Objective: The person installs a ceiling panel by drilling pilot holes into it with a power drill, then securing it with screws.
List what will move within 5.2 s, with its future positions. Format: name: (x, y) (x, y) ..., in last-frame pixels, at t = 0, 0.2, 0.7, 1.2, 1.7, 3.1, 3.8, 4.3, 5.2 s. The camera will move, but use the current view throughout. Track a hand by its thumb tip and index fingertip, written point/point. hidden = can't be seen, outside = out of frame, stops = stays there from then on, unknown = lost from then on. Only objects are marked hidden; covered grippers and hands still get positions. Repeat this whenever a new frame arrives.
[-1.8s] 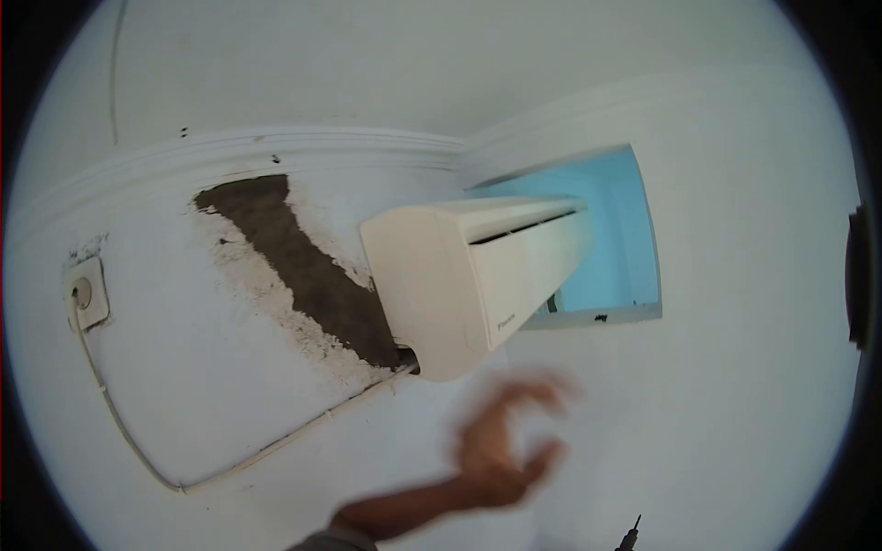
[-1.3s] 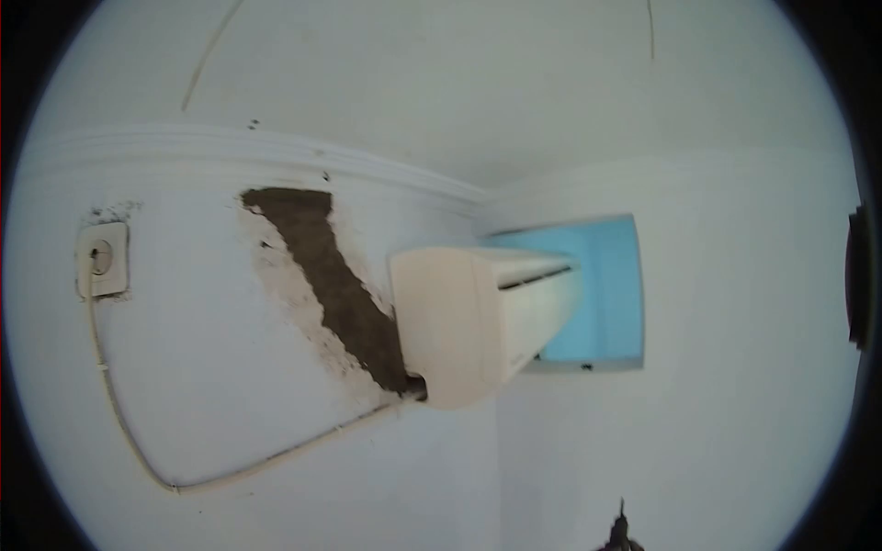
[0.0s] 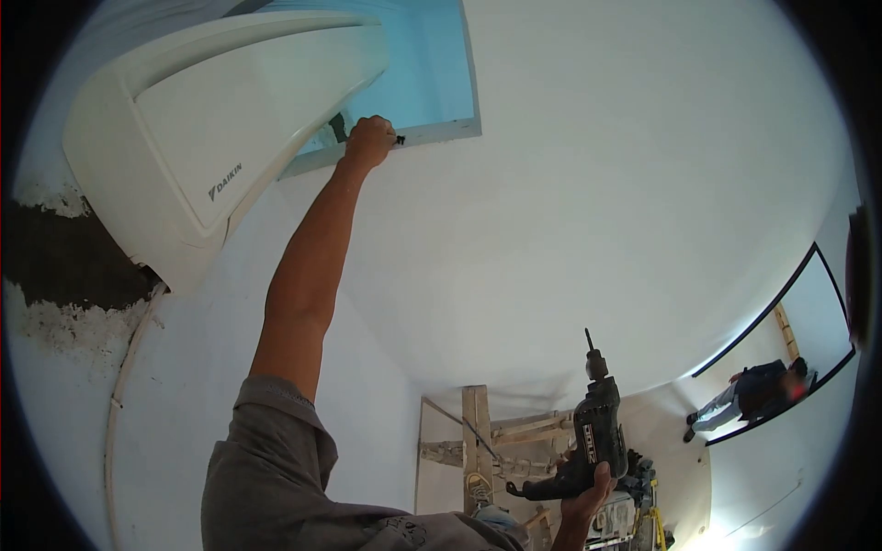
black corded power drill: (597, 434) (593, 422) (564, 403) (500, 357) (278, 474) hidden hidden hidden hidden
small black screw: hidden hidden hidden (340, 173) (63, 229) hidden hidden hidden hidden

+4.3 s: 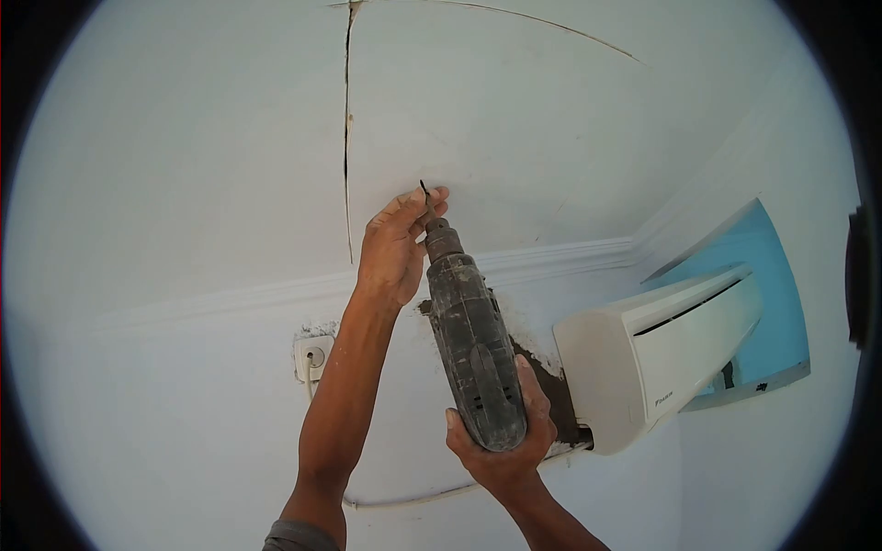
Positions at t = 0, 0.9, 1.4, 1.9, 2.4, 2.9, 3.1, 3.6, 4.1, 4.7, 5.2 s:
black corded power drill: (473, 344) (472, 339) (477, 334) (479, 328) (476, 325) (467, 322) (462, 321) (473, 315) (474, 315) (699, 453) (772, 515)
left hand: (417, 188)/(437, 196) (377, 195)/(431, 210) (374, 194)/(437, 208) (374, 194)/(436, 207) (373, 196)/(435, 209) (374, 194)/(435, 208) (376, 195)/(437, 209) (377, 196)/(435, 209) (379, 196)/(436, 209) (489, 191)/(535, 213) (503, 164)/(531, 162)
right hand: (450, 417)/(525, 358) (452, 409)/(516, 362) (455, 403)/(519, 353) (464, 398)/(519, 348) (468, 390)/(515, 346) (463, 382)/(499, 336) (471, 378)/(488, 329) (498, 375)/(483, 327) (508, 376)/(481, 324) (657, 519)/(727, 468) unknown

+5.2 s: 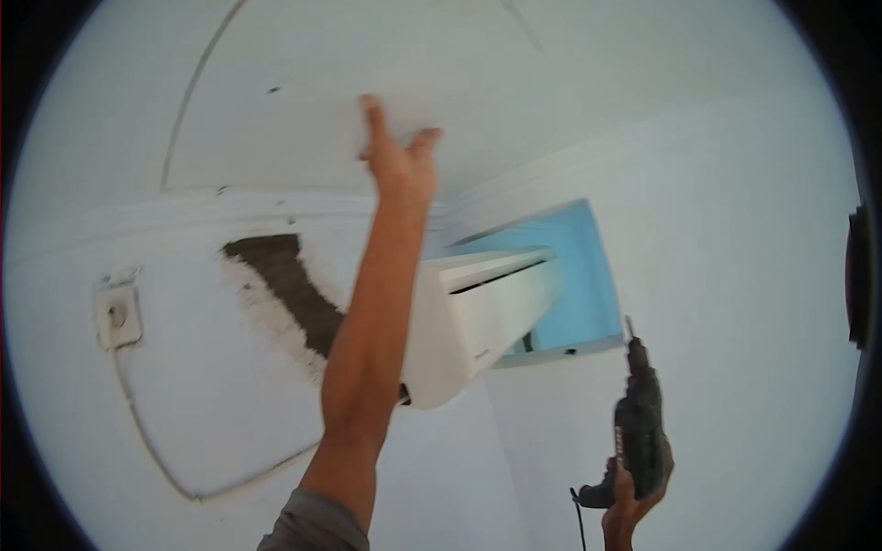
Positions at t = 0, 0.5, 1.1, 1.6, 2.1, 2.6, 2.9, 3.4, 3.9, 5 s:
black corded power drill: (638, 431) (647, 448) (670, 469) (669, 494) (687, 520) (694, 469) (690, 470) (610, 458) (574, 431) (566, 216)
small black screw: hidden hidden hidden hidden hidden hidden hidden (569, 372) (530, 313) (515, 76)
left hand: (366, 101)/(381, 111) (376, 94)/(375, 155) (387, 128)/(372, 161) (580, 341)/(580, 340) (555, 348)/(557, 348) (558, 347)/(562, 342) (564, 373)/(562, 374) (564, 366)/(567, 366) (528, 313)/(529, 308) (513, 76)/(517, 89)
right hand: (625, 473)/(656, 439) (629, 489)/(656, 462) (658, 494)/(675, 472) (666, 514)/(674, 509) (676, 550)/outside (659, 470)/(662, 467) (639, 474)/(642, 473) (607, 501)/(625, 469) (564, 479)/(593, 442) (542, 269)/(599, 226)

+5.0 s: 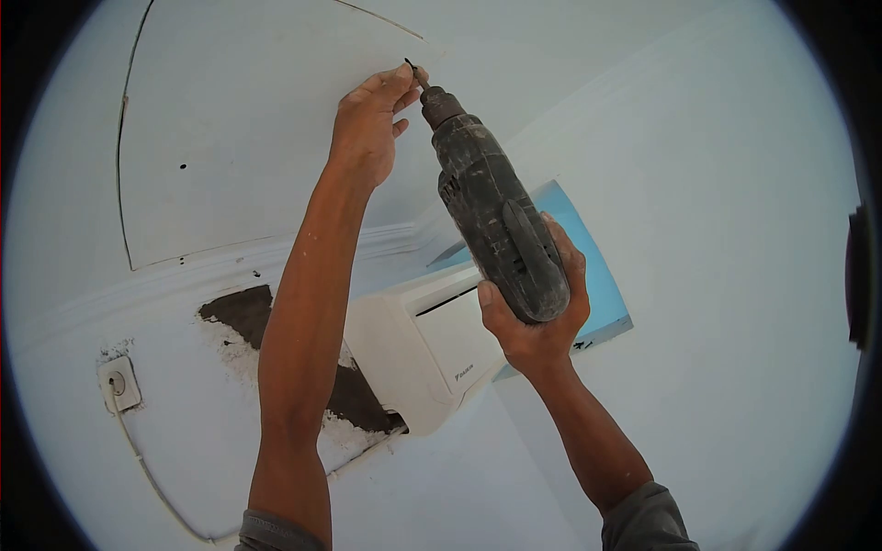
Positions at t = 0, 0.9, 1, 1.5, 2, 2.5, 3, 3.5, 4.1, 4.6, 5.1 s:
black corded power drill: (496, 214) (496, 203) (501, 201) (505, 188) (501, 183) (498, 171) (500, 167) (529, 154) (574, 181) (714, 498) (716, 516)
left hand: (404, 65)/(420, 77) (405, 63)/(418, 84) (388, 80)/(400, 111) (380, 91)/(386, 122) (378, 92)/(387, 125) (381, 90)/(387, 127) (383, 91)/(387, 127) (381, 91)/(387, 130) (393, 69)/(383, 125) (520, 238)/(519, 236) (586, 336)/(583, 335)
right hand: (479, 288)/(547, 216) (482, 274)/(546, 205) (487, 271)/(549, 203) (495, 260)/(548, 193) (496, 254)/(552, 180) (505, 236)/(543, 158) (517, 229)/(539, 150) (569, 207)/(524, 156) (599, 266)/(616, 165) (699, 528)/(729, 501) (704, 516)/(730, 502)

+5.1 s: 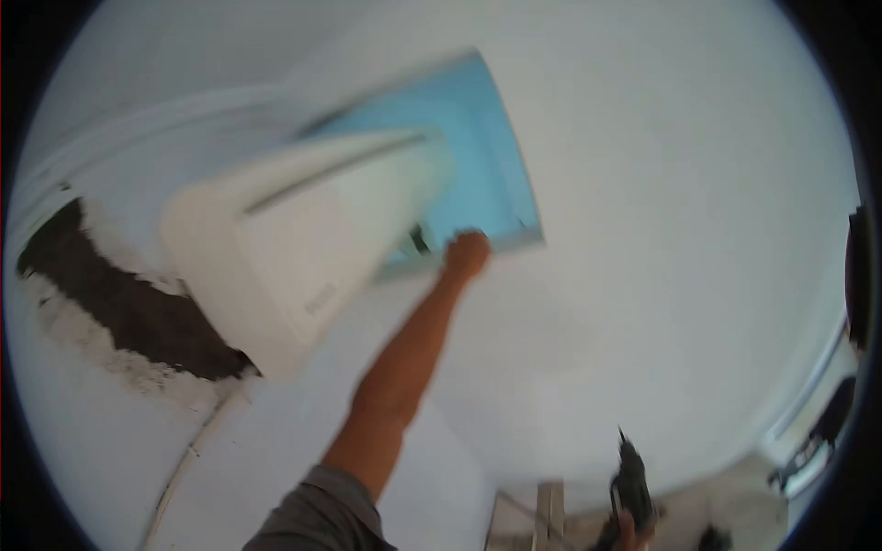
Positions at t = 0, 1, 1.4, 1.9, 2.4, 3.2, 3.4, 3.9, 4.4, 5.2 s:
black corded power drill: (630, 489) (471, 474) (337, 520) (251, 467) (252, 434) (142, 301) (133, 282) (123, 272) (120, 263) (113, 269)
small black screw: hidden hidden (144, 423) (107, 310) (128, 270) (97, 143) (98, 127) (97, 116) (93, 115) (76, 117)
left hand: (482, 249)/(478, 247) (262, 452)/(262, 436) (144, 429)/(138, 399) (95, 312)/(102, 299) (120, 281)/(129, 273) (96, 150)/(97, 162) (95, 138)/(94, 147) (95, 124)/(92, 134) (92, 120)/(92, 132) unknown
right hand: (619, 490)/(643, 474) (466, 477)/(477, 479) outside/(359, 510) (306, 526)/(280, 455) (290, 477)/(270, 425) (156, 344)/(156, 307) (145, 324)/(144, 295) (135, 311)/(132, 286) (131, 306)/(128, 283) (127, 305)/(124, 283)

